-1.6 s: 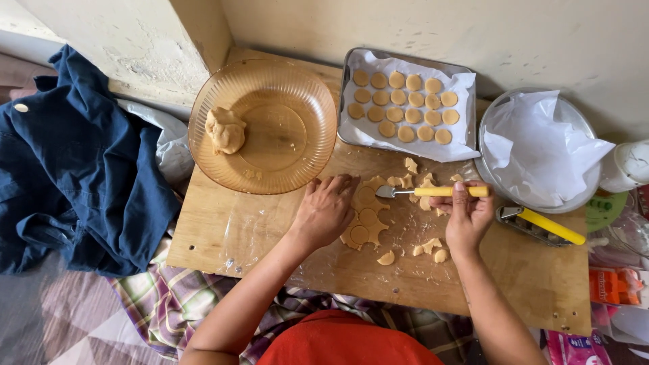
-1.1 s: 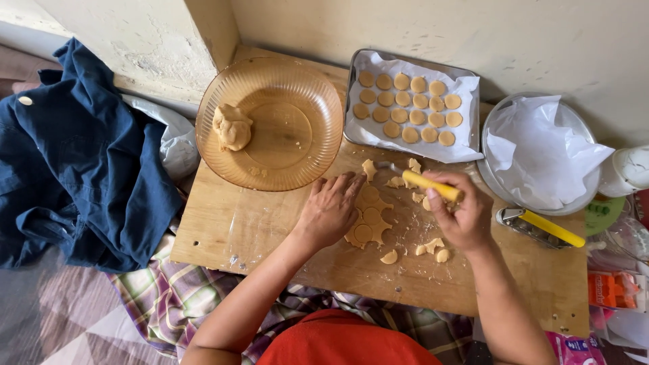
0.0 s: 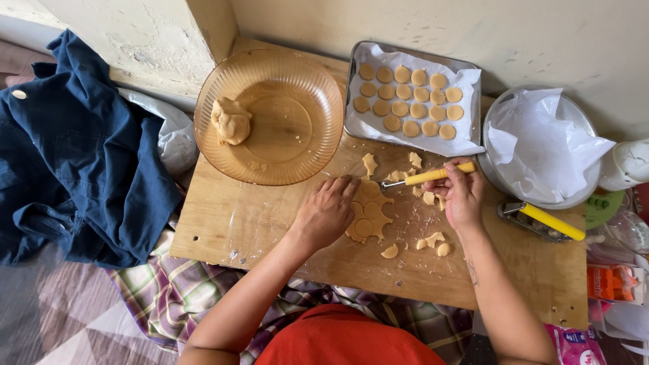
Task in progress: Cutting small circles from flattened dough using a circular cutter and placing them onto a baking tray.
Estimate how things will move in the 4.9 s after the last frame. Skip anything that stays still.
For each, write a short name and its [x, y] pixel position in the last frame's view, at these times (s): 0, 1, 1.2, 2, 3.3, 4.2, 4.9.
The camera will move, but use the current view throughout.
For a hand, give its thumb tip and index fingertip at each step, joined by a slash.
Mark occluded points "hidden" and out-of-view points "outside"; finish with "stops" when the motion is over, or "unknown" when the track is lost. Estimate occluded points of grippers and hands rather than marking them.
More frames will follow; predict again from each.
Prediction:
yellow-handled small spatula: [424, 176] [484, 91] [459, 73] [424, 93] [420, 96] [462, 83] [444, 158]
round dough cutout: [369, 191] [413, 98] [396, 85] [379, 112] hidden hidden [368, 125]
left hand: [345, 209]/[355, 183] [364, 179]/[376, 161] [386, 145]/[380, 129] [359, 162]/[369, 144] [368, 123]/[372, 121] [364, 125]/[363, 120] [337, 215]/[352, 205]
right hand: [452, 166]/[451, 166] [527, 75]/[525, 75] [497, 56]/[498, 55] [451, 76]/[453, 71] [440, 77]/[442, 74] [490, 68]/[495, 61] [476, 146]/[479, 135]

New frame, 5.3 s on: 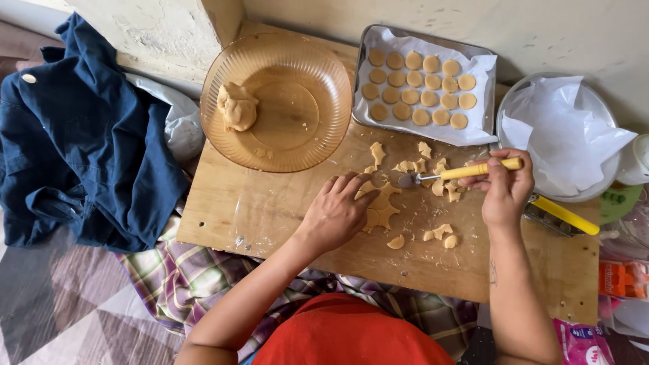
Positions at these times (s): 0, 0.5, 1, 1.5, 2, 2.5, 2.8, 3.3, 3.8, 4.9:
yellow-handled small spatula: [461, 172] [445, 184] [425, 167] [423, 165] [434, 174] [463, 192] [461, 195] [434, 180] [427, 191] [435, 187]
thin dough scrap strip: [367, 174] [363, 179] [361, 179] [365, 177] [373, 161] stops
small dough scrap: [389, 190] [389, 190] [389, 190] [389, 190] [389, 190] [389, 190] [389, 190] [381, 174] [382, 165] [382, 166]
left hand: [361, 209]/[377, 191] [364, 208]/[370, 187] [361, 209]/[365, 185] [357, 208]/[363, 181] [364, 197]/[370, 173] [368, 196]/[372, 184] [368, 197]/[367, 193] [368, 196]/[370, 179] [366, 193]/[386, 167] [365, 221]/[378, 211]
right hand: [494, 161]/[495, 157] [482, 174]/[483, 170] [455, 150]/[455, 148] [456, 149]/[455, 148] [454, 188]/[462, 176] [502, 186]/[499, 189] [499, 189]/[497, 190] [471, 180]/[471, 176] [443, 207]/[449, 201] [474, 174]/[472, 173]

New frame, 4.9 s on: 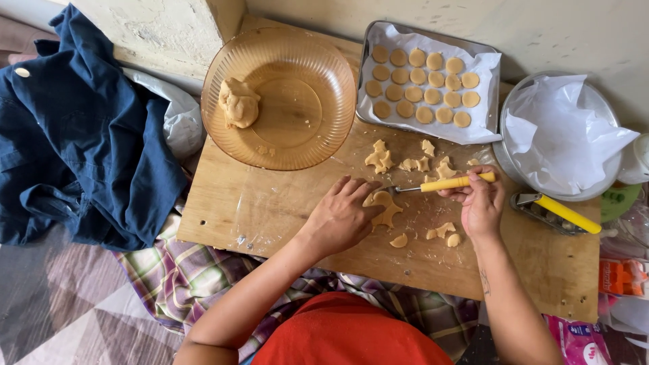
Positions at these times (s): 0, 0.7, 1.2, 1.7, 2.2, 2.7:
yellow-handled small spatula: [438, 186] [448, 166] [537, 82] [495, 160] [470, 234] [463, 224]
round dough cutout: [382, 199] [393, 188] [451, 90] [424, 170] [415, 211] [419, 206]
left hand: [367, 220]/[380, 210] [362, 207]/[369, 201] [361, 122]/[366, 119] [379, 62]/[383, 57] [354, 49]/[357, 60] [360, 42]/[356, 57]
right hand: [477, 173]/[475, 172] [482, 147]/[480, 148] [593, 69]/[585, 74] [536, 145]/[525, 150] [491, 244]/[494, 245] [470, 177]/[457, 156]

